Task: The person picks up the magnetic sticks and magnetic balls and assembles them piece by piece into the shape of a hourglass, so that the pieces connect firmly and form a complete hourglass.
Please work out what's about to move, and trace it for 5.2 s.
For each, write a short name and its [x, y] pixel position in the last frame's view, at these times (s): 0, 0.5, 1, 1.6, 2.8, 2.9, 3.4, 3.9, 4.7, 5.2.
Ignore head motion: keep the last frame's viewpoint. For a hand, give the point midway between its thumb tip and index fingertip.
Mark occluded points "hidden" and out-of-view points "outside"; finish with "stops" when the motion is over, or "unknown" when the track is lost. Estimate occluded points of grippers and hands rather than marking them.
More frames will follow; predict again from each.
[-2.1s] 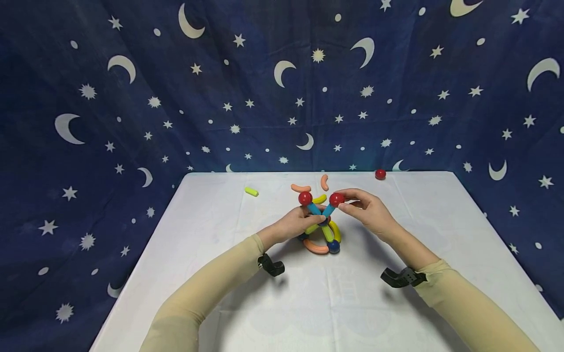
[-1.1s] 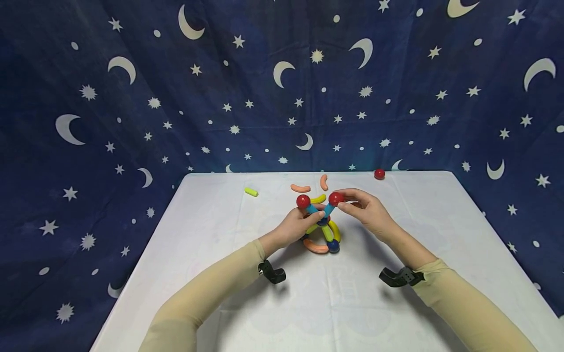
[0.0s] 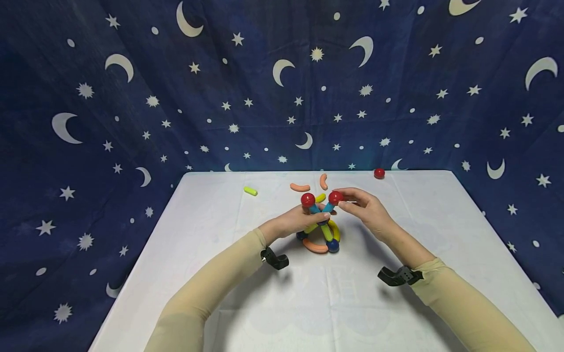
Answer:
peach curved magnetic stick: [323, 181] [323, 181] [323, 181] [322, 180] [344, 205] [345, 206] [349, 215] [354, 214] [357, 217] [351, 205]
right hand: [339, 197] [344, 189] [335, 187] [326, 186] [348, 213] [350, 216] [355, 209] [357, 214] [364, 217] [356, 205]

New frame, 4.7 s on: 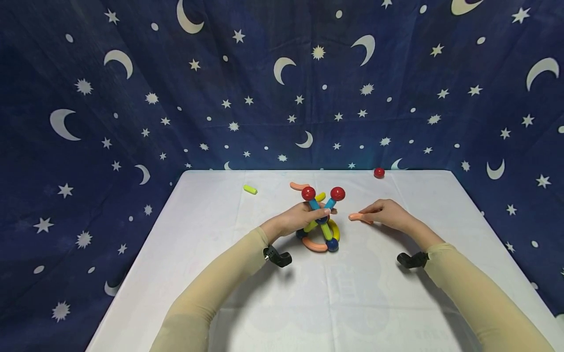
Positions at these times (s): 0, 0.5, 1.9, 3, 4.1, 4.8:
peach curved magnetic stick: [358, 216] [352, 205] [323, 185] stops
left hand: [334, 214] [335, 213] [334, 213] [337, 212] [315, 213] [319, 251]
right hand: [364, 216] [356, 204] [326, 183] stops

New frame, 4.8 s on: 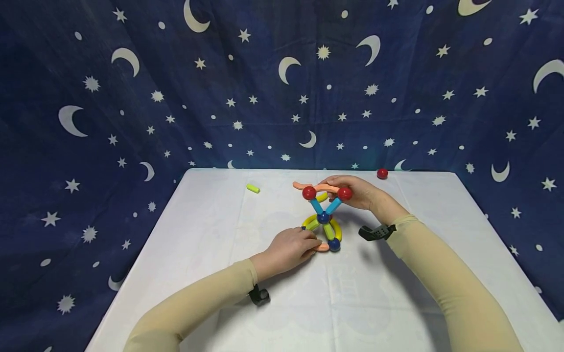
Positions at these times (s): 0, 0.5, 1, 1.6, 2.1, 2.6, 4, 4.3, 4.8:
red magnetic ball: [345, 194] [348, 198] [345, 215] [340, 221] stops
peach curved magnetic stick: [327, 187] [331, 188] [340, 197] [344, 202] stops
short lime-green magnetic stick: [253, 188] [253, 188] [253, 188] [253, 188] [253, 188] [256, 190] [300, 199] [310, 204] [316, 206]
left hand: [321, 251] [316, 247] [304, 233] [305, 227] [299, 220] [259, 189] [302, 200] [311, 204] [317, 208]
right hand: [326, 184] [330, 186] [341, 198] [345, 206] stops

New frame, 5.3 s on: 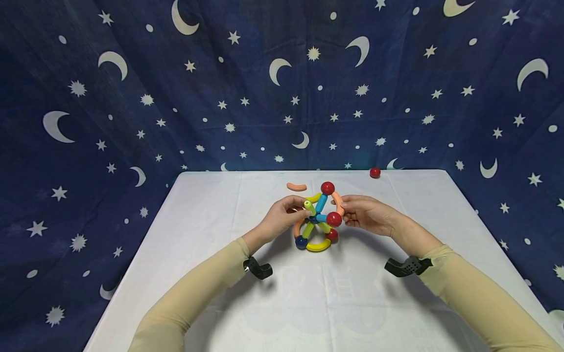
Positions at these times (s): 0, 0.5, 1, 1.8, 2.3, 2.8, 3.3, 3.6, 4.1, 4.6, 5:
multicolored magnetic stick-and-ball structure: [315, 220] [314, 220] [314, 220] [315, 220] [314, 221] [308, 224] [309, 230] stops
red magnetic ball: [334, 219] [334, 219] [334, 219] [334, 219] [334, 219] [333, 209] [331, 204] [331, 204] [331, 204] [330, 204] [322, 194]
peach curved magnetic stick: [339, 201] [339, 201] [339, 201] [338, 201] [338, 201] [322, 195] [314, 196] [315, 197] [315, 197] [313, 196] [305, 194]
short lime-green magnetic stick: [310, 208] [310, 208] [310, 208] [310, 208] [309, 209] [304, 217] [308, 224] [307, 224] [308, 224] [307, 224] [315, 222]
left hand: [312, 210] [311, 210] [311, 211] [305, 208] [308, 216] [292, 221] [296, 193] [312, 193] [312, 196] [309, 197] [303, 199]
right hand: [339, 205] [339, 205] [339, 205] [339, 206] [339, 205] [326, 195] [316, 192] [319, 188] [334, 222] [320, 258] [329, 246]

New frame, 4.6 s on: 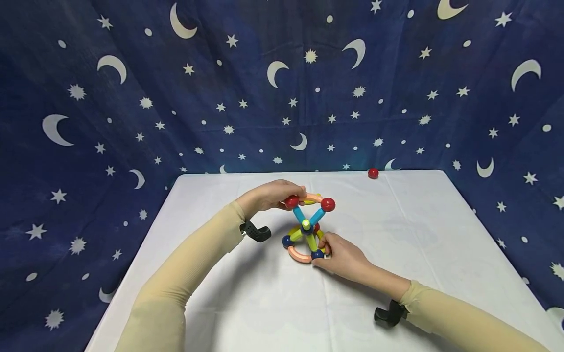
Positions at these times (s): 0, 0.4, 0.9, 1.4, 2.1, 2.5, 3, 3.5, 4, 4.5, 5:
red magnetic ball: [328, 204] [320, 195] [310, 192] [307, 189] stops
peach curved magnetic stick: [311, 197] [303, 195] [297, 201] stops
short lime-green magnetic stick: [306, 225] [313, 222] [321, 216] stops
red magnetic ball: [373, 173] [373, 173] [373, 173] [373, 173] [373, 173] [372, 172] [371, 172] [368, 176] [346, 189] [325, 199] [325, 204]
left hand: [308, 197] [301, 199] [300, 209] stops
right hand: [319, 259] [328, 247] [330, 229] [333, 221] [379, 176] [378, 174] [378, 174] [374, 179] [352, 189] [332, 200] [331, 205]

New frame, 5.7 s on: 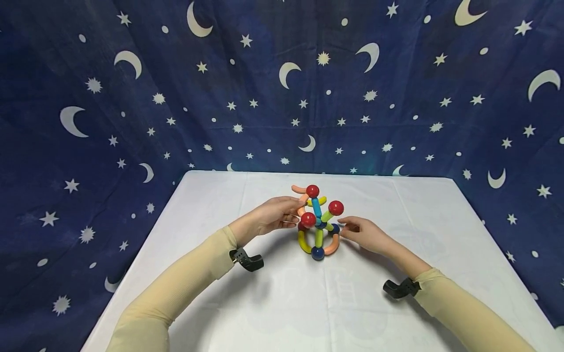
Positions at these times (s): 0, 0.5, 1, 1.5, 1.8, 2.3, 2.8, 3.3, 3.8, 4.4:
multicolored magnetic stick-and-ball structure: [319, 226] [312, 226] [300, 224] stops
red magnetic ball: [313, 191] [305, 192] [291, 191] stops
peach curved magnetic stick: [302, 202] [294, 203] [281, 203] stops
short lime-green magnetic stick: [327, 216] [320, 217] [306, 215] stops
red magnetic ball: [336, 208] [328, 209] [314, 206] stops
yellow curved magnetic stick: [320, 201] [320, 201] [320, 201] [320, 201] [321, 201] [333, 210] [357, 223] [356, 227] stops
left hand: [307, 206] [299, 207] [285, 206] stops
right hand: [341, 226] [329, 230] [317, 227] [325, 203] [323, 202] [342, 213] [365, 227] [362, 221] [359, 226] [360, 231]

